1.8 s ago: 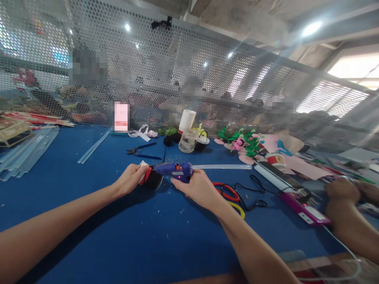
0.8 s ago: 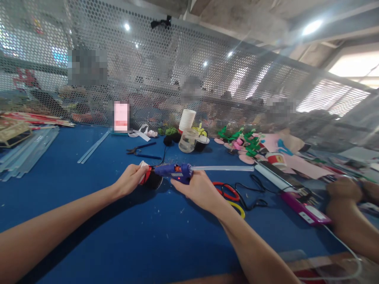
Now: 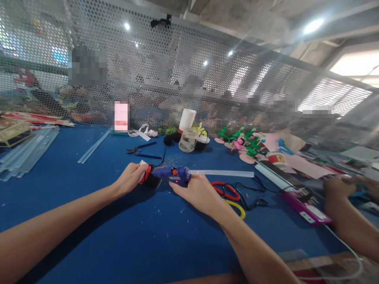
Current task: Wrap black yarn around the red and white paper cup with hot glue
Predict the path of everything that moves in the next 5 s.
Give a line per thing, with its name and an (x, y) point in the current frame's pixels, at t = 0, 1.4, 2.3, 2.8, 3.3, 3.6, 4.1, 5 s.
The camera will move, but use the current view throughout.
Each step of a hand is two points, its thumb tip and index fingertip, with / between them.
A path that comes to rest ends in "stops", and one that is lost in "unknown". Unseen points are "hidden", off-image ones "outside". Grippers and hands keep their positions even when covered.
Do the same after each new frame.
red and white paper cup wrapped in black yarn: (149, 175) (150, 175) (150, 173) (151, 172) (159, 181) (158, 181) (160, 186) (157, 184)
blue hot glue gun: (173, 174) (174, 173) (190, 159) (189, 164) (197, 167) stops
left hand: (149, 165)/(141, 177) (150, 164)/(143, 177) (149, 161)/(144, 175) (150, 161)/(145, 176) (156, 169)/(148, 185) (158, 170)/(146, 185) (161, 173)/(148, 188) (159, 169)/(152, 183)
right hand: (174, 181)/(178, 189) (174, 181)/(176, 186) (189, 162)/(192, 171) (192, 159)/(192, 166) (159, 161)/(153, 165) (165, 161)/(162, 164) (160, 165)/(159, 168) (170, 160)/(169, 166)

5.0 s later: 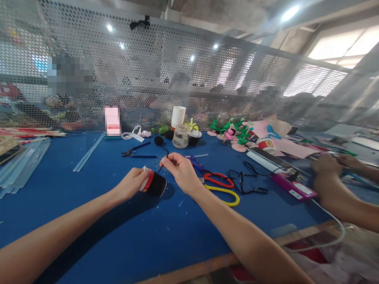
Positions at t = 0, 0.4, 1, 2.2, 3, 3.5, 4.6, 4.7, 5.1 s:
red and white paper cup wrapped in black yarn: (153, 183) (158, 185) (158, 184) (155, 181) (153, 169) (145, 177) (142, 170) (136, 164) (137, 166)
left hand: (154, 169)/(149, 183) (157, 173)/(146, 189) (155, 174)/(145, 189) (150, 168)/(144, 184) (156, 178)/(157, 174) (145, 157)/(148, 169) (144, 159)/(144, 169) (137, 154)/(139, 162) (135, 155)/(138, 164)
right hand: (162, 159)/(162, 165) (161, 159)/(162, 166) (159, 165)/(161, 171) (159, 162)/(158, 172) (158, 167)/(158, 164) (154, 189)/(150, 170) (168, 161)/(165, 160) (163, 170)/(161, 171) (156, 213)/(157, 218)

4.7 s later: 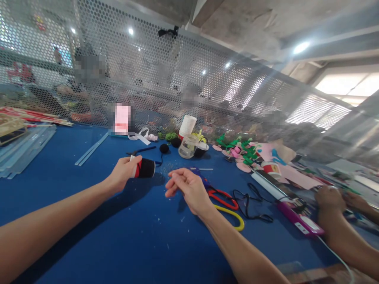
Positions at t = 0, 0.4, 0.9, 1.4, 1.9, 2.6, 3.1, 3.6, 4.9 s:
red and white paper cup wrapped in black yarn: (143, 167) (143, 169) (150, 177) (150, 177) (146, 178) stops
blue hot glue gun: (198, 174) (198, 174) (198, 174) (193, 157) (179, 169) (172, 183) (170, 186) (168, 188) (172, 183)
left hand: (145, 156)/(145, 165) (143, 157)/(145, 167) (150, 164)/(149, 177) (150, 166)/(147, 179) (148, 164)/(146, 175) (149, 167)/(147, 178) (148, 167)/(147, 178) (147, 166)/(145, 177) (149, 166)/(144, 179)
right hand: (172, 178)/(169, 180) (160, 225)/(159, 231) (203, 171)/(200, 171) (192, 170)/(194, 167) (178, 181)/(174, 182) (172, 189)/(171, 189) (172, 192)/(171, 195) (171, 194)/(170, 197) (173, 190)/(172, 192)

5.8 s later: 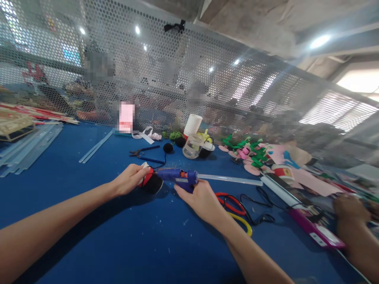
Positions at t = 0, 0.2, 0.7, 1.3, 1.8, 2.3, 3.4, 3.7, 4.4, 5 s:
red and white paper cup wrapped in black yarn: (151, 180) (150, 180) (151, 181) (151, 180) (150, 179) (148, 177) (153, 179) (163, 189) (165, 197) (162, 195)
blue hot glue gun: (180, 177) (180, 176) (182, 177) (182, 173) (178, 179) (172, 186) (197, 170) (211, 175) stops
left hand: (151, 168)/(142, 182) (151, 168)/(141, 182) (150, 169)/(140, 184) (150, 171)/(140, 186) (150, 167)/(142, 182) (150, 165)/(145, 179) (153, 167)/(142, 180) (160, 179)/(148, 193) (166, 180)/(154, 197) (165, 178)/(162, 190)
right hand: (177, 185)/(177, 188) (177, 185)/(177, 186) (178, 185)/(180, 190) (177, 183)/(183, 191) (175, 188)/(175, 190) (174, 192)/(173, 196) (202, 168)/(202, 172) (179, 168)/(168, 178) (165, 174)/(162, 175) (175, 169)/(173, 174)

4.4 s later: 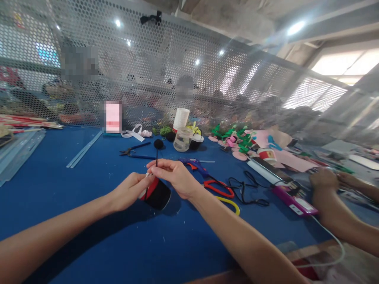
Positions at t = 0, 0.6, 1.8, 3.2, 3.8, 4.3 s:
red and white paper cup wrapped in black yarn: (156, 192) (154, 190) (158, 190) (146, 175) (151, 170) (144, 176)
left hand: (156, 175)/(146, 193) (154, 174)/(153, 186) (156, 180)/(148, 194) (143, 162)/(143, 168) (154, 176)/(155, 170) (145, 156)/(147, 166)
right hand: (153, 170)/(151, 171) (162, 164)/(162, 169) (159, 169)/(161, 175) (158, 171)/(155, 166) (161, 167)/(159, 168) (153, 188)/(153, 170)

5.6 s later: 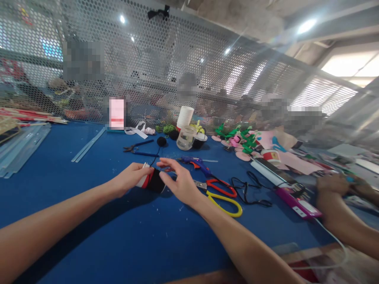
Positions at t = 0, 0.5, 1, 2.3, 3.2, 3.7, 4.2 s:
red and white paper cup wrapped in black yarn: (152, 179) (147, 171) (147, 170) (144, 173) stops
blue hot glue gun: (196, 163) (195, 161) (189, 152) (172, 177) (170, 179) stops
left hand: (156, 168)/(154, 178) (149, 160)/(148, 170) (147, 161)/(146, 170) stops
right hand: (163, 173)/(160, 160) (204, 164)/(203, 166) (192, 164)/(194, 161) (169, 183)/(170, 186) (169, 184)/(168, 188) (170, 183)/(168, 185) (171, 184)/(168, 189)

